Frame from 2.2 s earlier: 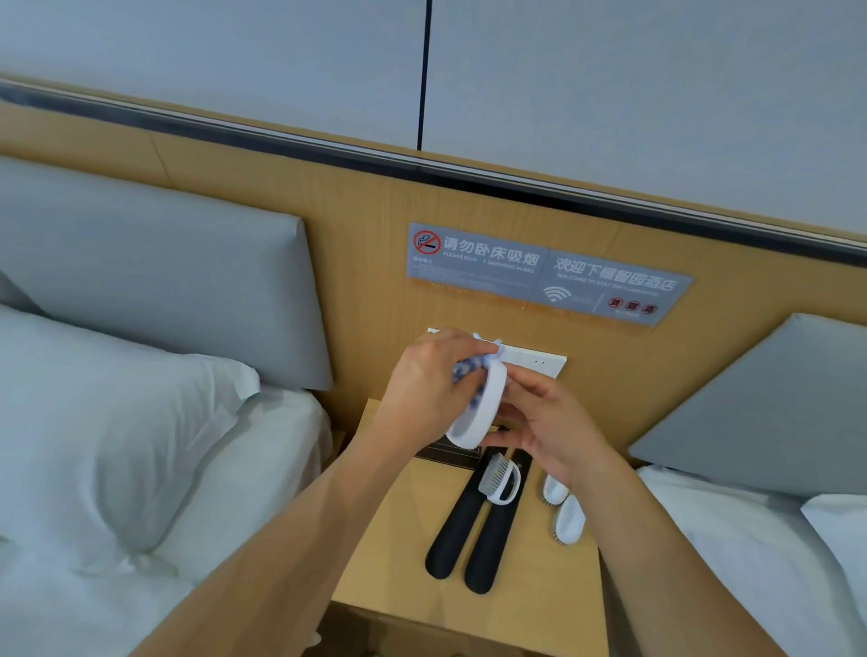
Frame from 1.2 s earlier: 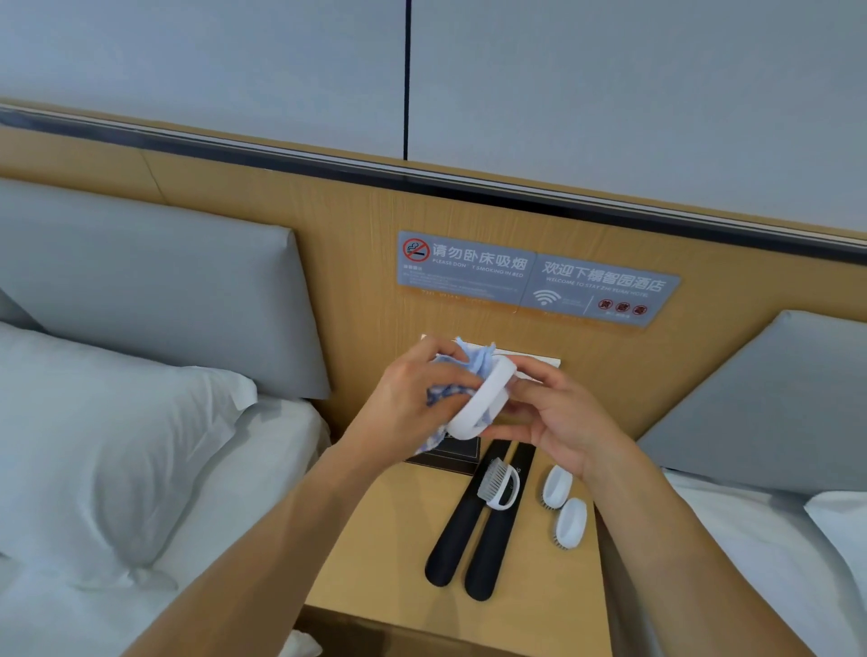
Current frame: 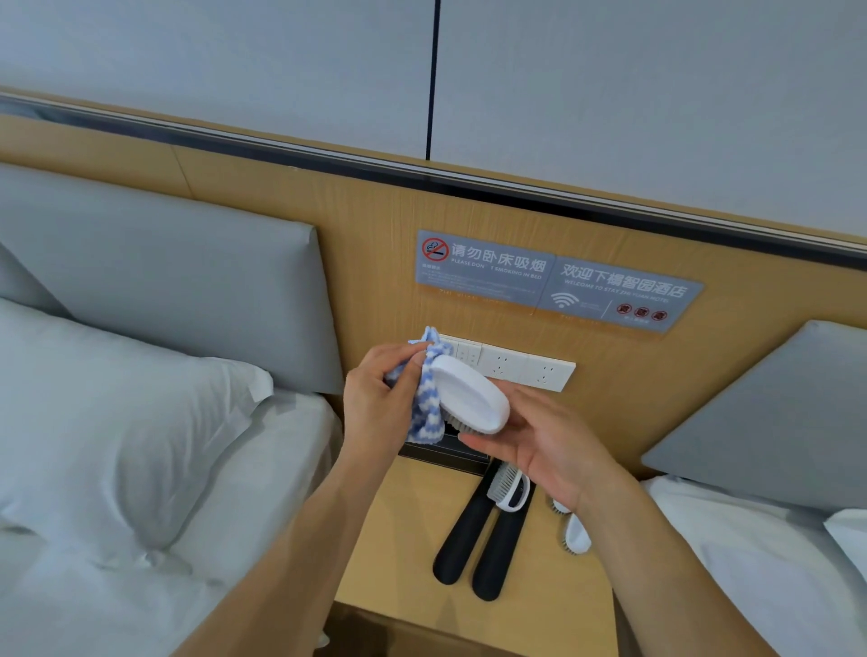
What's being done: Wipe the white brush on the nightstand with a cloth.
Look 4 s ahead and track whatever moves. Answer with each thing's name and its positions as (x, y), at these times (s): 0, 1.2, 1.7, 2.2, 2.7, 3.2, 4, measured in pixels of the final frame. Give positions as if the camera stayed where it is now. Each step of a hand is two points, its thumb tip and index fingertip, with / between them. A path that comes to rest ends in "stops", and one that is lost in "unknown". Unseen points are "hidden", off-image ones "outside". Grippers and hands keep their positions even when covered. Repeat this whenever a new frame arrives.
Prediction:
blue and white striped cloth: (425, 389) (462, 398) (458, 425) (468, 415) (478, 385) (469, 374) (467, 380)
white brush with loop handle: (469, 396) (493, 389) (501, 370) (497, 361) (502, 357) (497, 361) (493, 383)
left hand: (414, 355)/(425, 347) (478, 383)/(491, 376) (467, 386)/(470, 371) (490, 379)/(487, 371) (480, 359)/(481, 353) (491, 326)/(465, 329) (481, 337)/(463, 335)
right hand: (495, 386)/(470, 388) (500, 388)/(492, 366) (511, 377)/(509, 350) (504, 372)/(503, 333) (500, 369)/(499, 335) (491, 367)/(490, 321) (494, 384)/(488, 338)

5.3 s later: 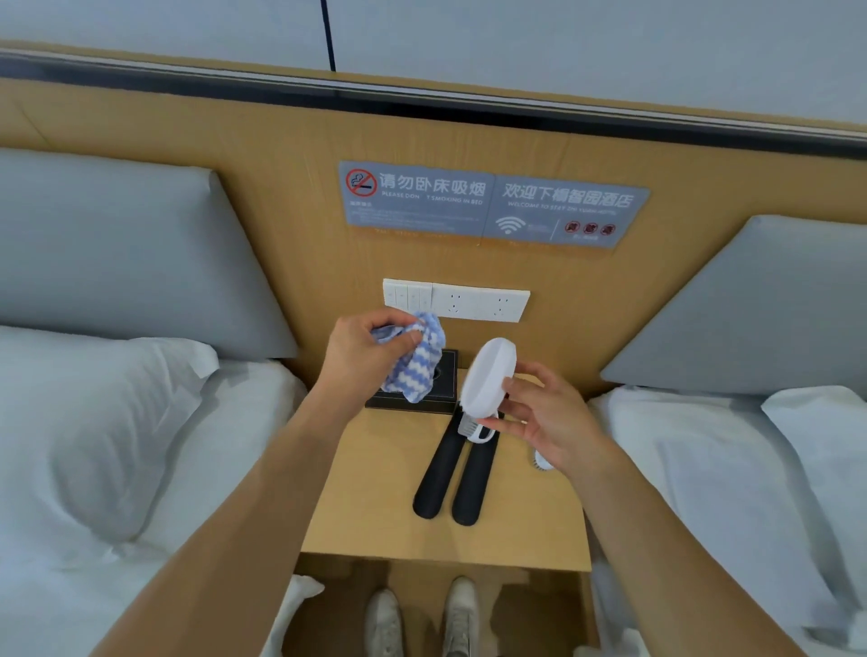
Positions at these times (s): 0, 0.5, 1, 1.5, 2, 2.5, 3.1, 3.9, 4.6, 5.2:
blue and white striped cloth: (415, 356) (448, 401) (438, 421) (435, 415) (428, 417) (402, 428) (417, 397) (280, 446) (268, 457) (361, 352)
white brush with loop handle: (488, 378) (526, 484) (515, 470) (512, 454) (511, 461) stops
white brush with loop handle: (475, 428) (475, 428) (475, 428) (475, 428) (475, 428) (476, 418) (439, 414) (439, 414) (302, 437) (343, 359)
left hand: (418, 331)/(417, 327) (450, 376)/(450, 377) (436, 401)/(438, 399) (432, 397)/(434, 394) (426, 401)/(426, 400) (397, 411)/(398, 411) (414, 373)/(414, 372) (266, 429)/(267, 427) (257, 438)/(258, 437) (368, 336)/(363, 326)
right hand: (497, 387)/(502, 369) (535, 492)/(535, 482) (522, 478)/(523, 475) (523, 459)/(522, 456) (506, 419)/(506, 411) (497, 421)/(505, 417) (483, 410)/(483, 411) (366, 440)/(376, 438) (342, 447)/(347, 441) (385, 357)/(373, 343)

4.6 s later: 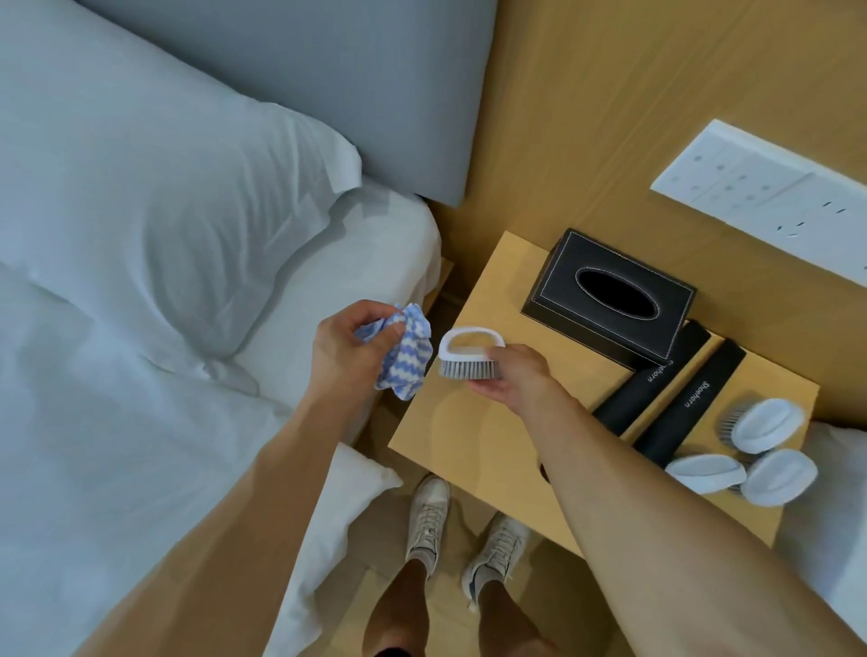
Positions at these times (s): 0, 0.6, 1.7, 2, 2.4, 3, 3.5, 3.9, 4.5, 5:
blue and white striped cloth: (404, 350) (698, 275) hidden outside outside outside outside outside outside outside
white brush with loop handle: (470, 354) outside hidden hidden hidden hidden hidden hidden hidden hidden
left hand: (396, 316)/(398, 316) (740, 245)/(732, 215) unknown
right hand: (481, 356)/(488, 349) (727, 301)/(701, 257) unknown

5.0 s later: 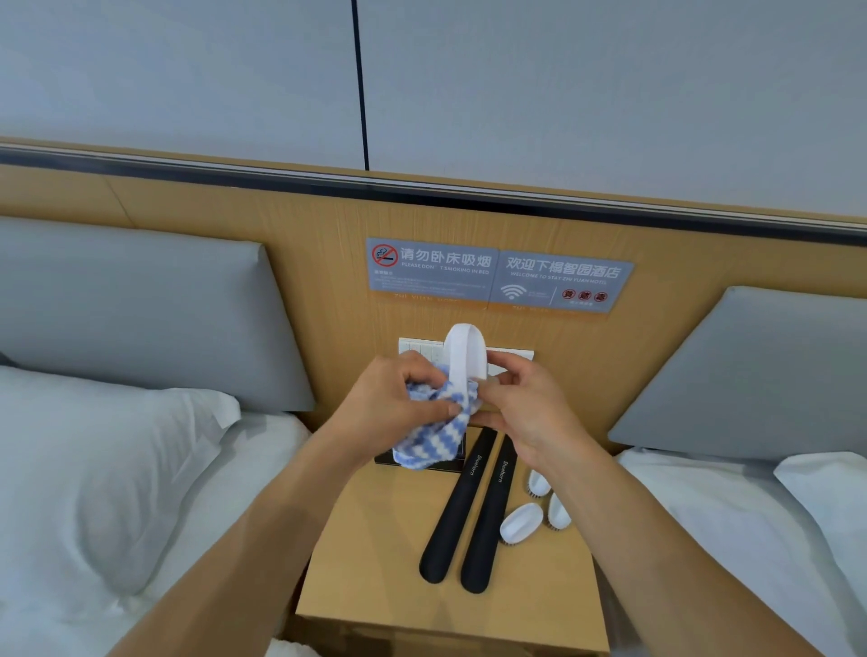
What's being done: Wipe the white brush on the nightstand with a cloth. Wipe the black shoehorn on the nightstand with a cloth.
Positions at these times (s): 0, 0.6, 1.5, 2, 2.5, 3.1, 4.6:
blue and white striped cloth: (435, 427) (425, 397) (437, 372) (469, 414) (499, 441) (487, 459) (399, 480)
white brush with loop handle: (465, 362) (459, 391) (469, 378) (512, 426) (569, 544) (554, 546) (553, 546)
left hand: (457, 405)/(453, 395) (442, 343)/(423, 360) (447, 350)/(455, 336) (475, 392)/(476, 383) (497, 427)/(494, 417) (483, 454)/(478, 446) (396, 475)/(393, 465)
right hand: (462, 382)/(467, 352) (444, 414)/(442, 378) (464, 399)/(455, 376) (509, 448)/(511, 425) (559, 559)/(564, 555) (549, 559)/(553, 557) (464, 552)/(494, 553)

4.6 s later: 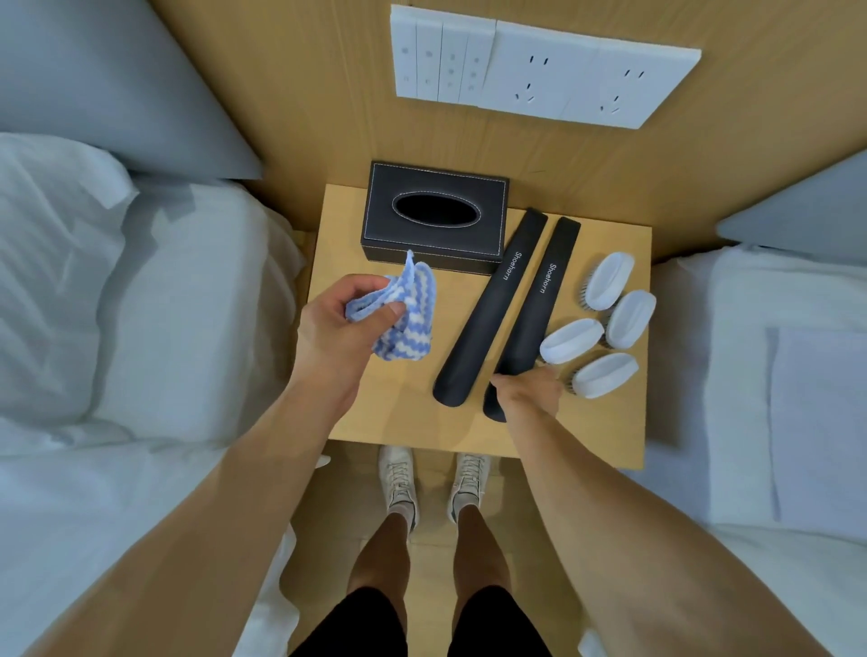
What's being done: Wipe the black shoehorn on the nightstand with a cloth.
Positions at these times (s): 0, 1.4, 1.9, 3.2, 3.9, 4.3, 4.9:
blue and white striped cloth: (402, 312) (458, 269) hidden hidden hidden hidden hidden
long black shoehorn: (534, 314) (535, 326) (730, 12) hidden hidden hidden hidden
left hand: (398, 303)/(392, 289) (455, 239)/(444, 224) unknown
right hand: (490, 375)/(526, 375) (544, 416)/(551, 382) (718, 359)/(826, 153) unknown

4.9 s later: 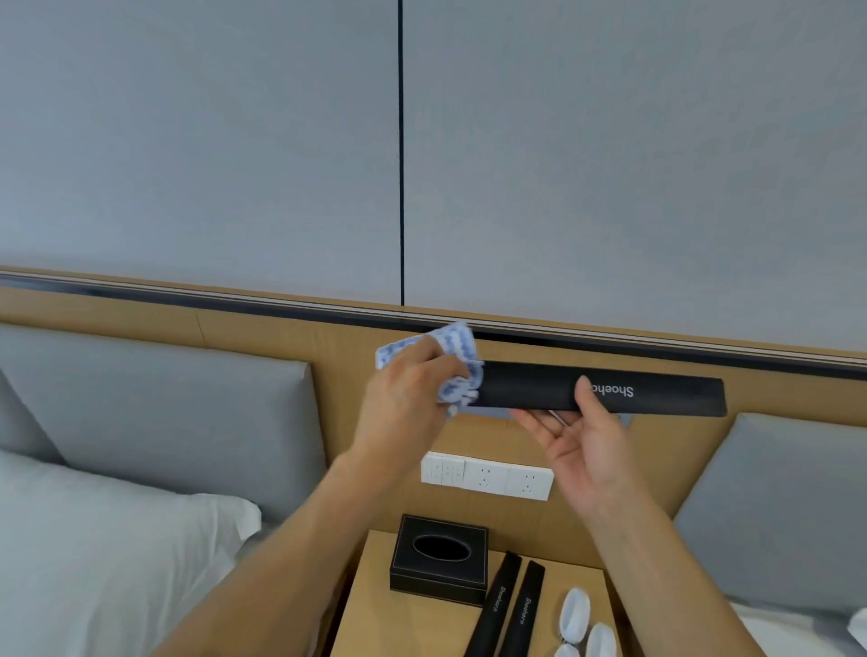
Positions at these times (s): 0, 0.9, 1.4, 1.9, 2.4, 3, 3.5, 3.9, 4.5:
blue and white striped cloth: (447, 360) (486, 395) (460, 385) (455, 387) (444, 321) (427, 336) (489, 372) (486, 367) (473, 323)
long black shoehorn: (555, 387) (561, 393) (547, 404) (513, 402) (533, 350) (521, 347) (521, 357) (505, 393) (496, 414)
left hand: (462, 392)/(463, 374) (483, 389)/(503, 394) (458, 371)/(469, 370) (494, 424)/(493, 392) (442, 337)/(457, 317) (441, 368)/(456, 341) (493, 360)/(504, 344) (493, 363)/(502, 346) (484, 313)/(480, 306)
right hand: (571, 379)/(556, 374) (531, 411)/(519, 383) (514, 407)/(510, 405) (527, 397)/(505, 394) (548, 347)/(523, 343) (536, 338)/(514, 341) (526, 351)/(508, 353) (526, 338)/(488, 347) (478, 421)/(464, 392)

